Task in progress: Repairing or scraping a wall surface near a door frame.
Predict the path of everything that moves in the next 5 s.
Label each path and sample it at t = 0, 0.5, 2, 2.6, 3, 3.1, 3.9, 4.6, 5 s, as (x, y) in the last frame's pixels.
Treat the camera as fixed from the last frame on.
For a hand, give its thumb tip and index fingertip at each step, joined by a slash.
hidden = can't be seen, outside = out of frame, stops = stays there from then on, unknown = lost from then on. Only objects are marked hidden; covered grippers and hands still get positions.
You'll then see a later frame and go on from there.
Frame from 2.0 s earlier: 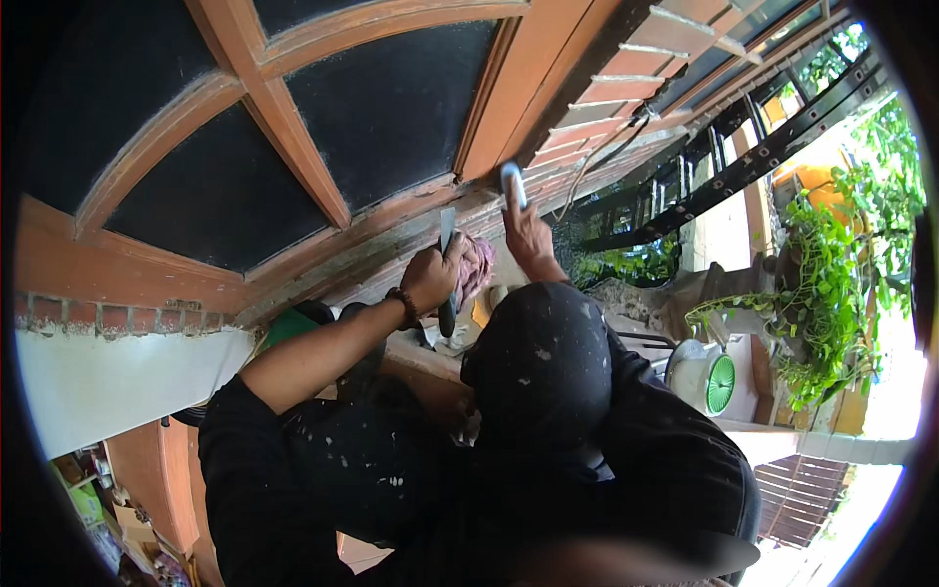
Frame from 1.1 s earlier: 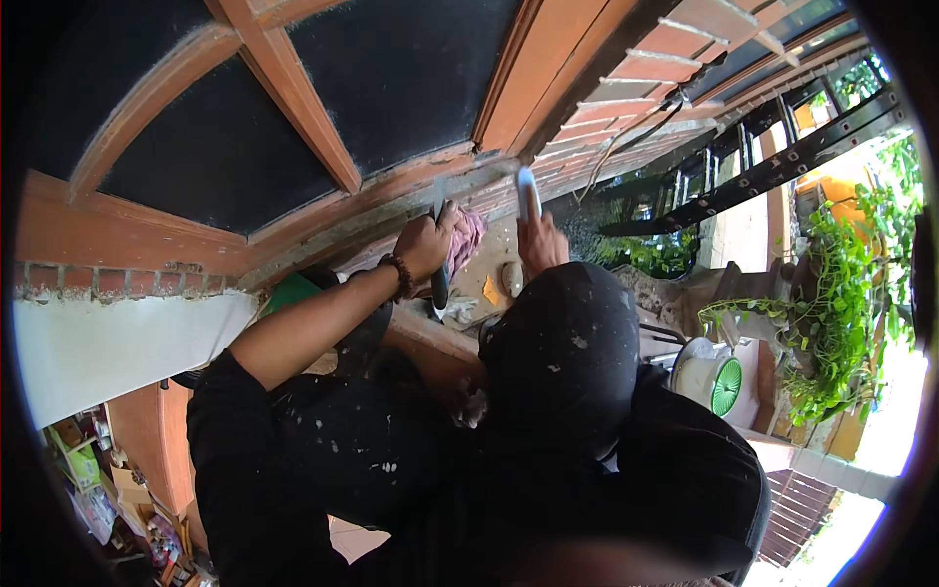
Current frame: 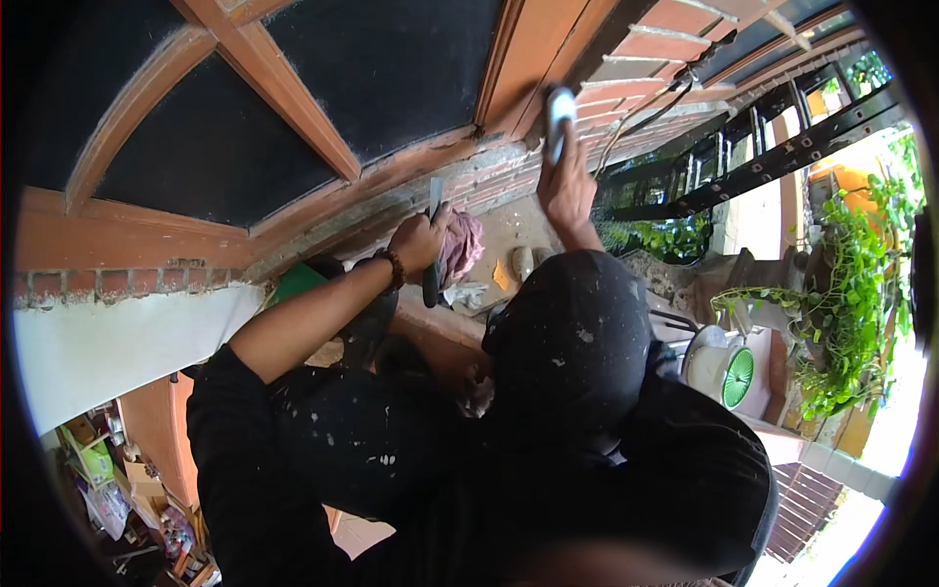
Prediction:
light blue scrub brush: (560, 123) (601, 81) (530, 173) (521, 173) (522, 165) (523, 152) (512, 184) (513, 184) (507, 161)
metal scraper with dark handle: (433, 242) (437, 248) (424, 249) (429, 262) (441, 280) (442, 277) (442, 268) (439, 265) (436, 262)
pink rag: (461, 245) (459, 253) (456, 248) (458, 262) (458, 287) (452, 286) (456, 269) (449, 269) (445, 273)
left hand: (449, 207)/(431, 237) (456, 216)/(452, 236) (446, 231)/(442, 243) (452, 246)/(445, 260) (456, 273)/(449, 276) (455, 268)/(447, 276) (455, 262)/(440, 271) (459, 259)/(443, 267) (448, 264)/(440, 264)
right hand: (544, 155)/(570, 118) (579, 113)/(618, 79) (526, 198)/(544, 162) (516, 203)/(539, 171) (526, 194)/(550, 160) (518, 178)/(550, 139) (516, 220)/(535, 184) (517, 218)/(532, 180) (511, 203)/(527, 167)

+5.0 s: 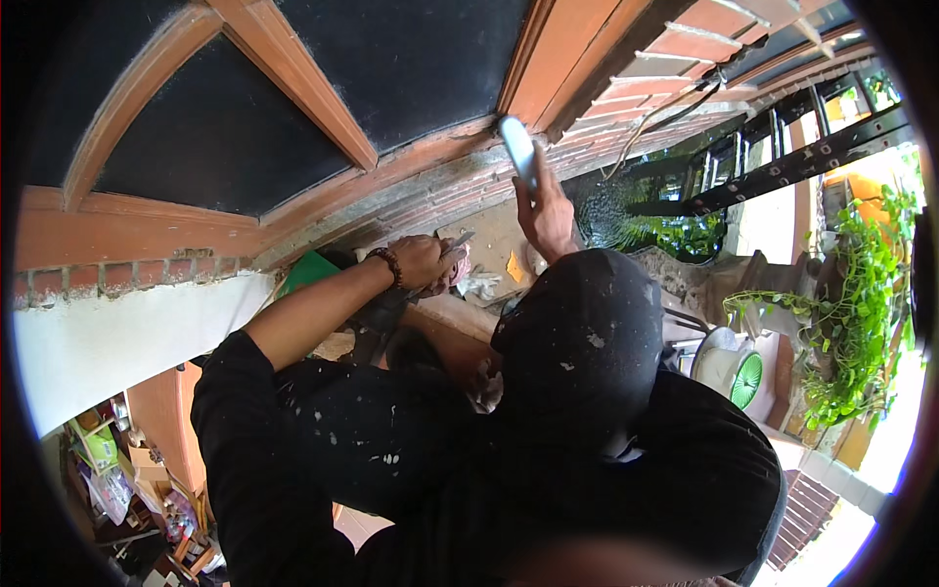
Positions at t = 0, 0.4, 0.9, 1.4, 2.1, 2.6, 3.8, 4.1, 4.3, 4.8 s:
light blue scrub brush: (519, 153) (513, 203) (456, 215) (448, 223) (424, 227) (420, 235) (422, 238) (421, 239) (425, 235) (418, 237)
metal scraper with dark handle: (446, 254) (442, 254) (468, 263) (462, 234) (509, 167) (512, 177) (505, 172) stops
pink rag: (455, 266) (456, 260) (453, 272) (445, 280) (435, 246) (428, 258) (435, 256) stops
left hand: (459, 257)/(450, 256) (456, 240)/(446, 244) (455, 209)/(467, 225) (455, 202)/(492, 248) (424, 198)/(431, 220) (434, 218)/(425, 239) (437, 228)/(437, 234) (431, 226)/(427, 238) stops
right hand: (523, 195)/(540, 158) (520, 225)/(530, 194) (476, 237)/(476, 212) (457, 262)/(455, 227) (502, 178)/(498, 187) (501, 189)/(507, 194) (504, 190)/(515, 187) (506, 185)/(517, 190) (508, 178)/(515, 184) (505, 186)/(519, 184)

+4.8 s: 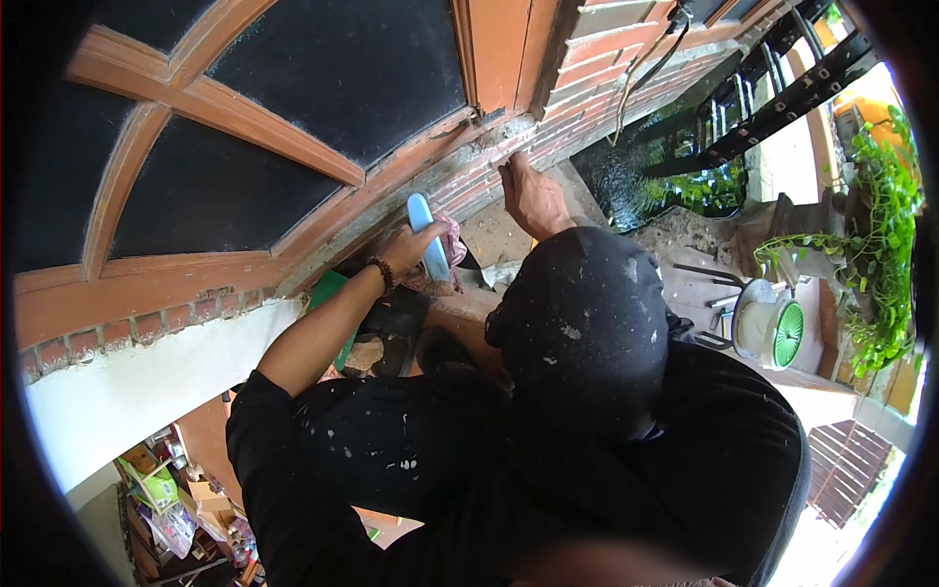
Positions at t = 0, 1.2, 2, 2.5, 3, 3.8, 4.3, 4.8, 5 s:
left hand: (440, 227)/(437, 236) (445, 223)/(436, 240) (432, 228)/(422, 245) (434, 227)/(424, 247) (430, 225)/(418, 243) (439, 224)/(427, 241) (446, 223)/(435, 237) (444, 226)/(432, 239) (432, 227)/(423, 242)

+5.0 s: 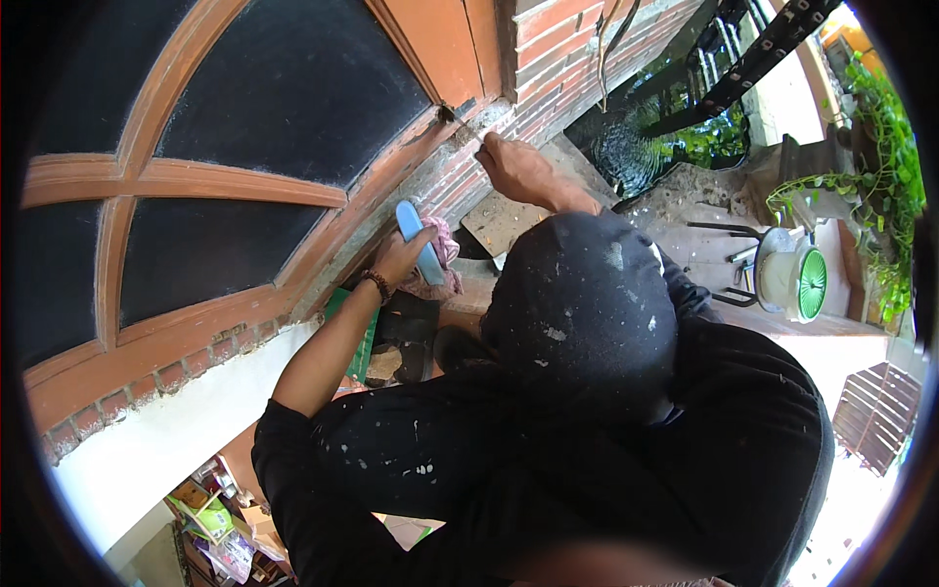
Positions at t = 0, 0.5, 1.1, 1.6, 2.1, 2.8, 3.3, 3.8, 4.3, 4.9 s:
light blue scrub brush: (420, 242) (424, 238) (423, 243) (423, 240) (428, 222) stops
metal scraper with dark handle: (478, 141) (479, 140) (476, 142) (467, 147) (493, 183) (483, 153) (477, 154) stops
left hand: (430, 229)/(425, 244) (435, 225)/(428, 245) (435, 230)/(425, 251) (436, 227)/(424, 246) (436, 205)/(448, 213) (428, 212)/(444, 219) (443, 206)/(454, 215) (443, 214)/(459, 223) (434, 217)/(445, 220) (434, 215)/(446, 220)
right hand: (481, 156)/(493, 153) (478, 154)/(489, 149) (478, 156)/(486, 149) (466, 155)/(481, 152) (490, 193)/(504, 194) (482, 166)/(491, 159) (477, 156)/(473, 160) (475, 162)/(473, 162) (476, 158)/(469, 159) (480, 156)/(475, 153)

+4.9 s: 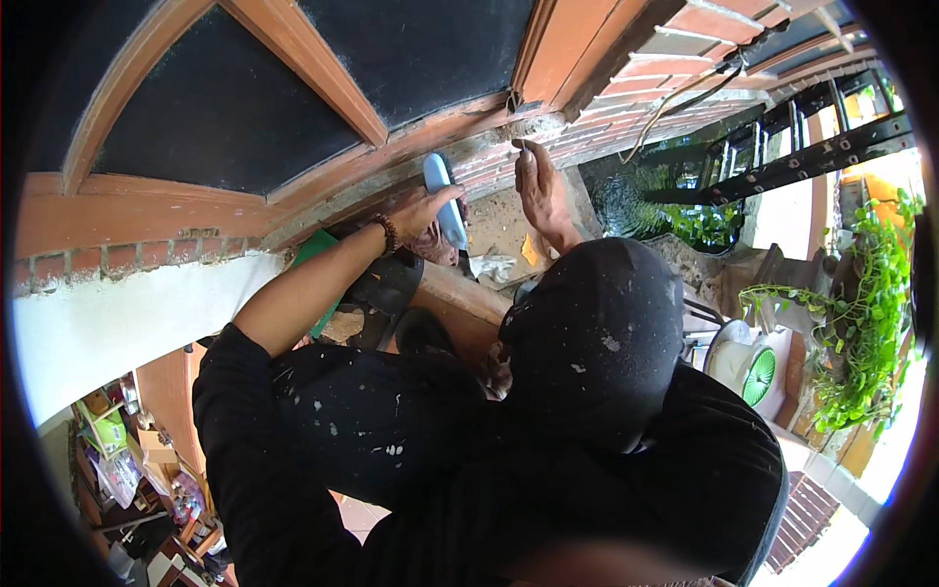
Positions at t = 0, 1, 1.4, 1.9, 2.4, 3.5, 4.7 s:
light blue scrub brush: (446, 201) (450, 197) (454, 198) (455, 209) (448, 214) (457, 209) (470, 221)
metal scraper with dark handle: (521, 145) (542, 143) (538, 143) (524, 163) (526, 150) (490, 191) (445, 218)
pink rag: (436, 239) (446, 236) (449, 233) (448, 238) (455, 234) (449, 236) (462, 258)
left hand: (455, 192)/(463, 202) (466, 188)/(471, 197) (468, 187)/(472, 202) (472, 198)/(478, 211) (451, 215)/(460, 213) (462, 197)/(482, 205) (456, 197)/(444, 190)
right hand: (525, 156)/(518, 151) (546, 160)/(548, 155) (544, 155)/(544, 155) (533, 174)/(526, 180) (536, 160)/(524, 175) (497, 205)/(496, 194) (471, 223)/(466, 224)

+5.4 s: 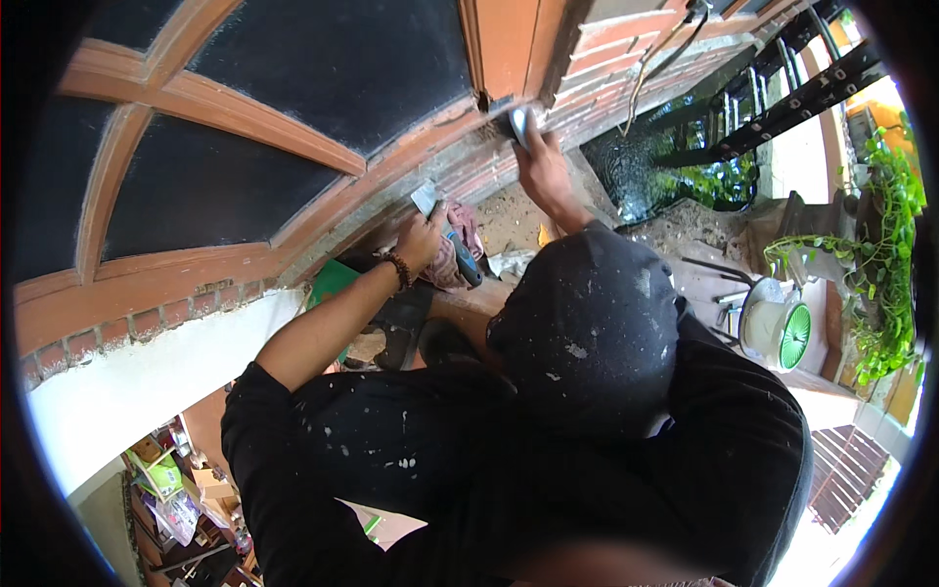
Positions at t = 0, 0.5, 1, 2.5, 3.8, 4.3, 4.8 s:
light blue scrub brush: (522, 129) (503, 144) (468, 173) (437, 206) (445, 215) (466, 220) (472, 211)
metal scraper with dark handle: (445, 230) (437, 226) (443, 217) (524, 117) (511, 152) (438, 216) (454, 239)
pink rag: (456, 241) (451, 229) (451, 250) (451, 241) (446, 253) (490, 251) (468, 260)
left hand: (447, 203)/(438, 221) (432, 199)/(439, 223) (455, 195)/(458, 194) (436, 186)/(451, 194) (447, 197)/(460, 208) (447, 191)/(469, 201) (468, 228)/(475, 230)
right hand: (517, 145)/(532, 109) (498, 162)/(508, 122) (468, 189)/(483, 159) (541, 129)/(537, 122) (521, 151)/(516, 146) (485, 212)/(474, 178) (485, 228)/(478, 212)

